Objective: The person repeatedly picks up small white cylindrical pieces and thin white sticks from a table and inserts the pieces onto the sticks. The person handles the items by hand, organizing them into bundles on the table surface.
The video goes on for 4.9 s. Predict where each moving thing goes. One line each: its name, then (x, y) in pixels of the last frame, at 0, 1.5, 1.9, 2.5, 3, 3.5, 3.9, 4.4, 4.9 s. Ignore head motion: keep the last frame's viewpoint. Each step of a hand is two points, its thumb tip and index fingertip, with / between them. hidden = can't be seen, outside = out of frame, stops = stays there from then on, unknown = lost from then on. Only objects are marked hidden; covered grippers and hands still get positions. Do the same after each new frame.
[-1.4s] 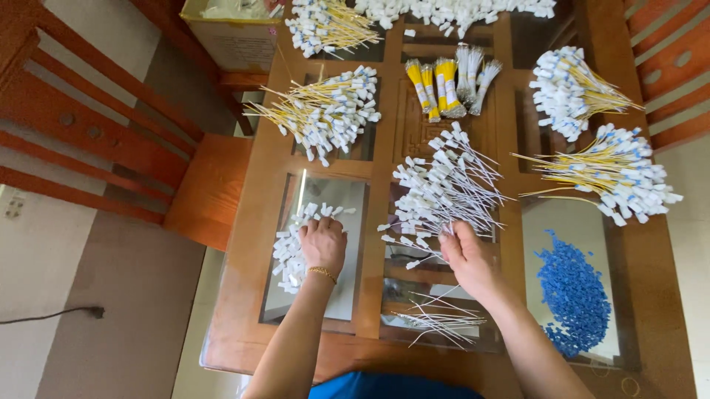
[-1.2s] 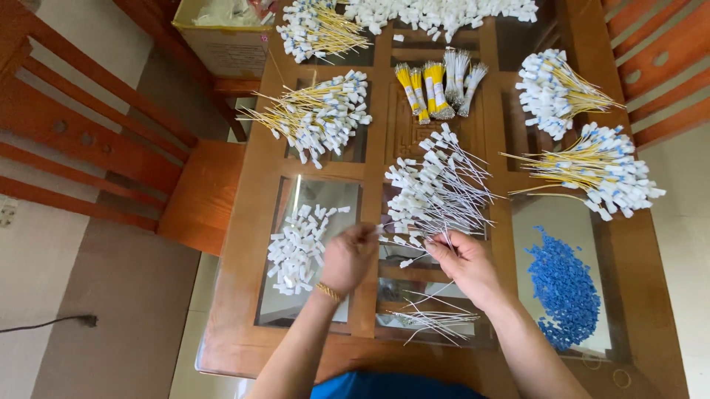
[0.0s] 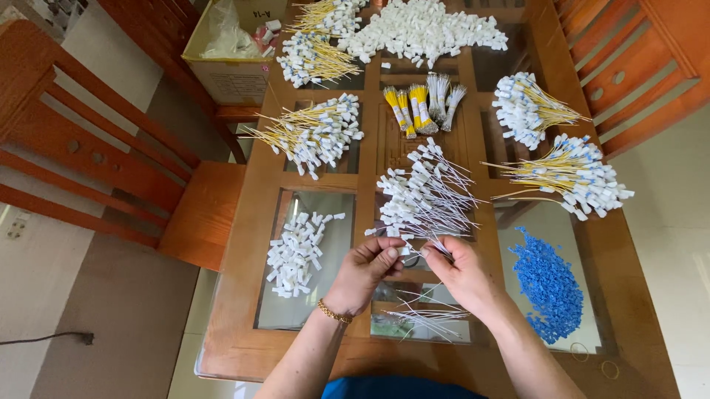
small bunch of thin white sticks: (437, 247) (425, 233) (424, 235) (430, 238) (429, 239) (429, 238) (426, 240) (413, 238) (432, 216)
left hand: (395, 248)/(402, 243) (337, 224)/(341, 227) (400, 236)/(401, 229) (397, 239)/(400, 232) (385, 231)/(391, 222) (387, 234)/(391, 227) (389, 234)/(392, 230) (388, 237)/(387, 235) (328, 230)/(325, 225)
right hand: (426, 254)/(422, 255) (424, 238)/(420, 236) (417, 242)/(416, 242) (412, 247)/(411, 244) (413, 248)/(414, 253) (416, 245)/(415, 249) (414, 242)/(417, 245) (402, 243)/(405, 247) (428, 222)/(419, 219)

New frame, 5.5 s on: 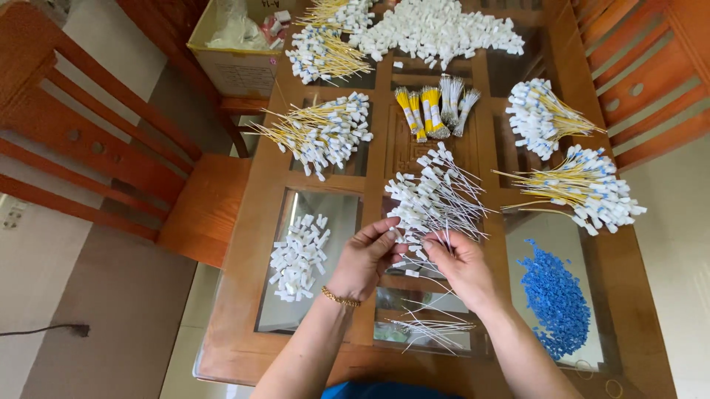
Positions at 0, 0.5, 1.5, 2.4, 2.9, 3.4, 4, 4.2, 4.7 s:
left hand: (392, 235)/(396, 222) (395, 234)/(400, 227) (400, 239)/(399, 238) (326, 222)/(324, 223) (392, 230)/(392, 224) (410, 242)/(414, 241) (392, 235)/(397, 229) (396, 239)/(400, 233) (405, 244)/(406, 241)
right hand: (426, 246)/(424, 240) (426, 251)/(423, 253) (421, 249)/(422, 253) (433, 235)/(427, 231) (419, 239)/(417, 235) (424, 253)/(422, 242) (431, 251)/(427, 252) stops

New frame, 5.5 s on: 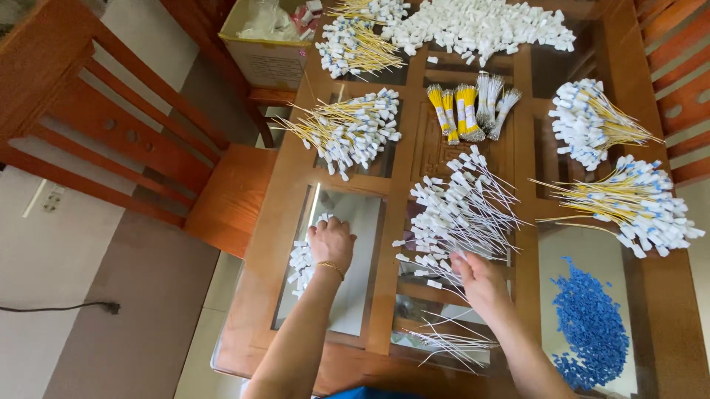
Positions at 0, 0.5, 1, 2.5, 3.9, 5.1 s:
small bunch of thin white sticks: (459, 256) (472, 254) (477, 256) (469, 267) (468, 261) (466, 273)
left hand: (353, 238)/(346, 232) (347, 235)/(347, 234) (430, 251)/(435, 239) (428, 246)/(429, 247) (383, 238)/(385, 231) (427, 248)/(423, 256)
right hand: (452, 262)/(448, 261) (460, 256)/(460, 252) (456, 261)/(458, 255) (457, 270)/(454, 268) (446, 260)/(446, 258) (455, 277)/(453, 276)

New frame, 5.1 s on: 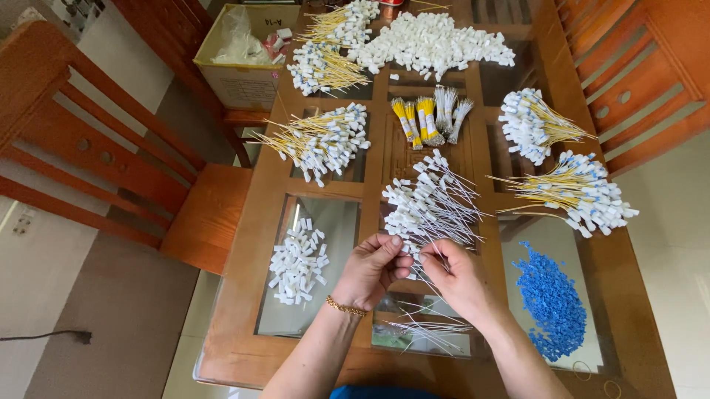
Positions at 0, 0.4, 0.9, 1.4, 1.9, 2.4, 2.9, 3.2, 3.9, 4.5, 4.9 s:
small bunch of thin white sticks: (433, 256) (426, 253) (413, 253) (409, 253) (420, 245) (422, 249) (422, 249) (421, 249) (418, 248) (414, 249) (413, 239)
left hand: (397, 238)/(395, 246) (395, 239)/(393, 247) (395, 246)/(389, 252) (348, 250)/(337, 246) (338, 244)/(336, 237) (386, 241)/(390, 227) (383, 234)/(385, 228) (386, 234)/(387, 227) (393, 241)/(393, 231) (399, 245)/(398, 238) (397, 242)/(395, 236)
right hand: (423, 261)/(422, 260) (418, 255)/(418, 256) (409, 257)/(412, 259) (408, 256)/(407, 254) (417, 251)/(415, 249) (417, 253)/(414, 252) (416, 251)/(416, 251) (415, 249)/(418, 250) (417, 250)/(420, 251) (415, 253)/(417, 254) (416, 242)/(418, 246)

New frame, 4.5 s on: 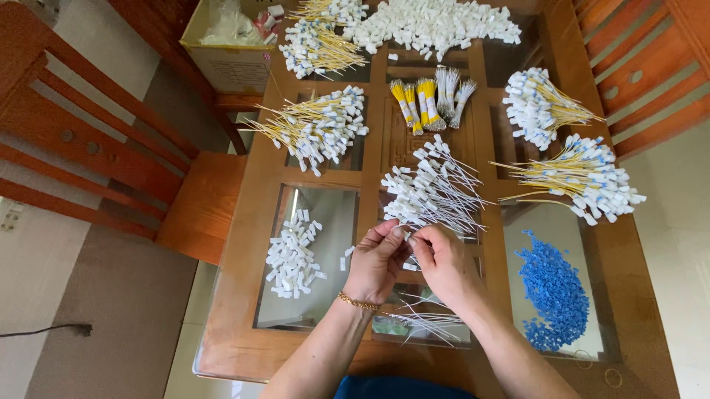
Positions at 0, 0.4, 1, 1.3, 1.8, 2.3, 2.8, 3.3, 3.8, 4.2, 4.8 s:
bundle of bare white sticks: (427, 320) (427, 320) (412, 306) (410, 303) (436, 273) (427, 291) (422, 281) (445, 279) (444, 278) (439, 271) (442, 268)
left hand: (397, 230)/(396, 223) (394, 228)/(393, 221) (386, 234)/(379, 217) (358, 265)/(355, 250) (400, 292)/(401, 288) (377, 278)/(376, 274) (378, 247)/(386, 237) (344, 261)/(327, 256) (375, 267)/(375, 256) (393, 272)/(397, 266) (383, 265)/(390, 255)
right hand: (413, 239)/(415, 240) (414, 227)/(416, 232) (414, 322)/(417, 294) (410, 303)/(417, 301) (434, 273)/(431, 266) (421, 294)/(427, 293) (421, 285)/(415, 294) (429, 269)/(429, 271) (425, 270)/(423, 263) (416, 272)/(411, 265) (424, 275)/(419, 266)

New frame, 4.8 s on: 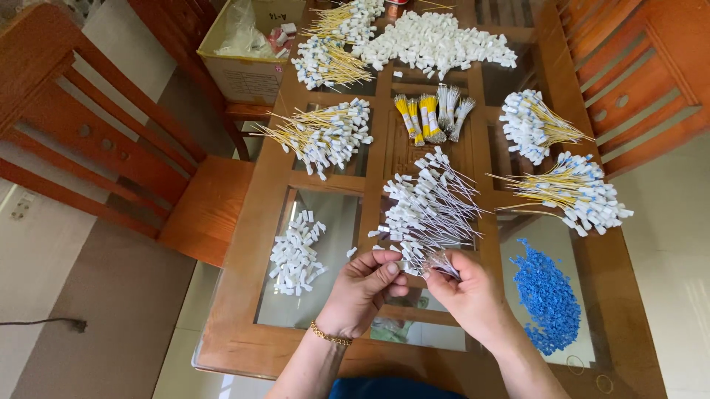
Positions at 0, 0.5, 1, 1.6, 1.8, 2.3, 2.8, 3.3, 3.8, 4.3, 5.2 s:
bundle of bare white sticks: (448, 272) (444, 272) (434, 285) (484, 256) (455, 260) (450, 261) (451, 268) (447, 268) (435, 264) (476, 242) (450, 277)
left hand: (391, 268)/(398, 258) (395, 266)/(400, 261) (402, 278)/(404, 276) (363, 260)/(357, 253) (356, 261)/(351, 259) (394, 256)/(400, 245) (398, 265)/(403, 246) (397, 262)/(403, 250) (404, 262)/(407, 254) (339, 272)/(340, 261) (335, 272)/(332, 267)
right hand: (430, 279)/(425, 270) (424, 279)/(421, 270) (427, 289)/(426, 281) (476, 242)/(471, 239) (442, 255)/(439, 255) (435, 264)/(429, 256) (435, 272)/(432, 264) (430, 271)/(424, 265) (426, 268)/(424, 262) (471, 244)/(466, 243) (434, 259)/(431, 256)

